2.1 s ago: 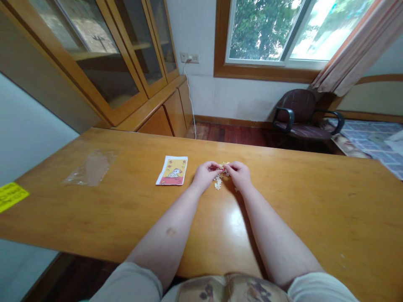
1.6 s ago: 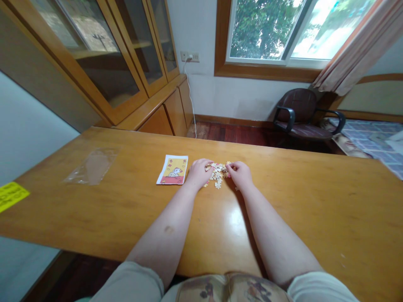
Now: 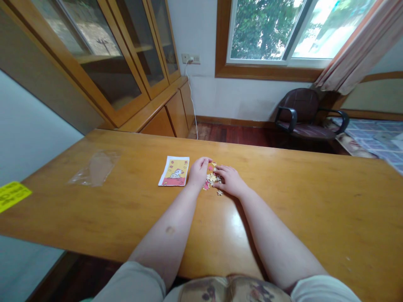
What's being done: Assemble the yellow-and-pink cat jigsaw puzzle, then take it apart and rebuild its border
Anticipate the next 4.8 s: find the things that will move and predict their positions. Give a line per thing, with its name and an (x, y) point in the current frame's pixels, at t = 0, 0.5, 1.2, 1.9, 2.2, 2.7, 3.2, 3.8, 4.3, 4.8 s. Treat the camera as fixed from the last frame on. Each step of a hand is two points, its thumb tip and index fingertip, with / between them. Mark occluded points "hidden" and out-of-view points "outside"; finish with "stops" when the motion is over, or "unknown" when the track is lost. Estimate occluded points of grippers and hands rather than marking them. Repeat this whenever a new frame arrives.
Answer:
pile of yellow-and-pink jigsaw pieces: (213, 178) (218, 181) (223, 183) (221, 184) (221, 184) (220, 180) (226, 176) (226, 181) stops
left hand: (207, 159)/(212, 161) (212, 166)/(214, 162) (222, 175)/(222, 172) (215, 166)/(219, 162) (210, 167)/(211, 163) (225, 188)/(222, 168) (226, 174)/(224, 166) (227, 192)/(225, 174) (231, 231)/(216, 198) (232, 229)/(214, 197)
right hand: (213, 186)/(212, 173) (222, 171)/(220, 169) (227, 162)/(224, 166) (231, 162)/(224, 166) (235, 164)/(232, 164) (217, 195)/(220, 168) (224, 183)/(223, 166) (235, 198)/(234, 182) (235, 226)/(250, 199) (234, 224)/(248, 199)

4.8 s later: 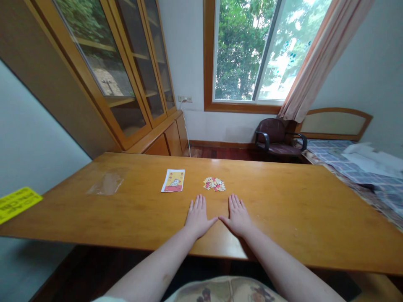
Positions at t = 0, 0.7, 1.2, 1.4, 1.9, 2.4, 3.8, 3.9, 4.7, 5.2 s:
left hand: (218, 217)/(204, 197) (218, 217)/(204, 197) (214, 215)/(204, 198) (217, 218)/(217, 206) (218, 188)/(216, 185) (214, 184)/(215, 186) (211, 181)/(211, 179) (211, 181)/(212, 180) (197, 178)/(199, 176) (210, 180)/(213, 178)
right hand: (219, 214)/(230, 197) (220, 214)/(230, 197) (220, 214)/(230, 197) (228, 202)/(230, 197) (225, 176)/(223, 176) (220, 178)/(218, 180) stops

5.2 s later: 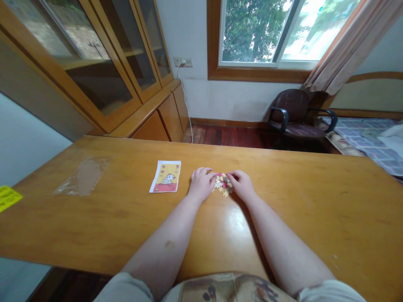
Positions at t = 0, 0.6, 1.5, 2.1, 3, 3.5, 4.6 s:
left hand: (214, 178)/(217, 175) (216, 181)/(218, 177) (204, 174)/(203, 170) (202, 176)/(205, 172) (215, 176)/(217, 174) (202, 174)/(204, 170) (219, 184)/(221, 177)
right hand: (228, 175)/(225, 178) (228, 175)/(226, 178) (223, 182)/(223, 180) (223, 181)/(223, 178) (222, 181)/(221, 176) (222, 180)/(224, 172) (225, 177)/(226, 171)

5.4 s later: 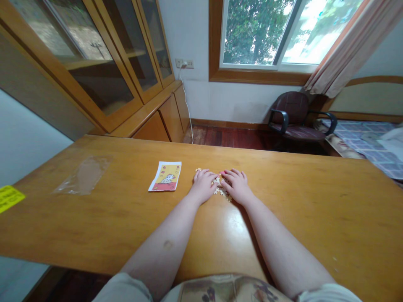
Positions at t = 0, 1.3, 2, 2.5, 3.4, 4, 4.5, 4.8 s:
left hand: (217, 182)/(219, 176) (204, 178)/(208, 174) (205, 179)/(210, 176) (213, 182)/(217, 178) (212, 182)/(216, 179) (213, 179)/(213, 180) (215, 179)/(216, 178) (218, 180)/(218, 179)

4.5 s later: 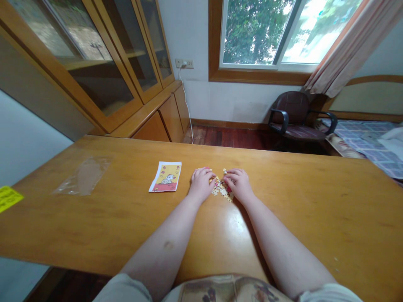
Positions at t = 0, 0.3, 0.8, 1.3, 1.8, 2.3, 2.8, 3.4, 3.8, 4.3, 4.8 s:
left hand: (215, 180)/(216, 178) (218, 180)/(218, 179) (203, 175)/(203, 176) (203, 178)/(210, 175) (204, 179)/(212, 177) (203, 180)/(212, 175) (208, 180)/(215, 182) (206, 179)/(213, 179) (208, 180)/(214, 183) (207, 179)/(213, 179) (210, 181)/(215, 183)
right hand: (224, 178)/(223, 179) (223, 179)/(220, 178) (227, 175)/(225, 176) (224, 179)/(221, 178) (225, 182)/(220, 180) (225, 181)/(221, 178) (221, 183)/(220, 173) (219, 185)/(218, 176) (219, 185)/(221, 174) (219, 185)/(217, 182) (223, 183)/(218, 180)

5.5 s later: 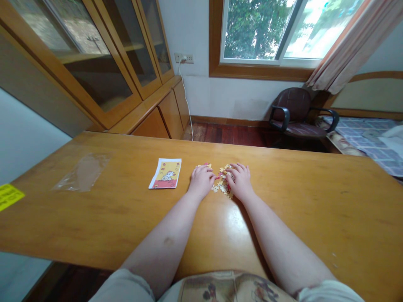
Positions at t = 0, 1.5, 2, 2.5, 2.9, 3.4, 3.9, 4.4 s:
left hand: (215, 177)/(216, 178) (206, 175)/(213, 176) (208, 177)/(212, 180) (210, 176)/(217, 178) (203, 175)/(209, 174) (208, 178)/(211, 180) (204, 175)/(209, 177) (214, 182)/(213, 181)
right hand: (227, 174)/(225, 171) (221, 187)/(216, 186) (222, 183)/(218, 181) (225, 179)/(222, 179) (222, 183)/(219, 175) (221, 182)/(217, 176) (218, 190)/(213, 187) (227, 174)/(224, 173)

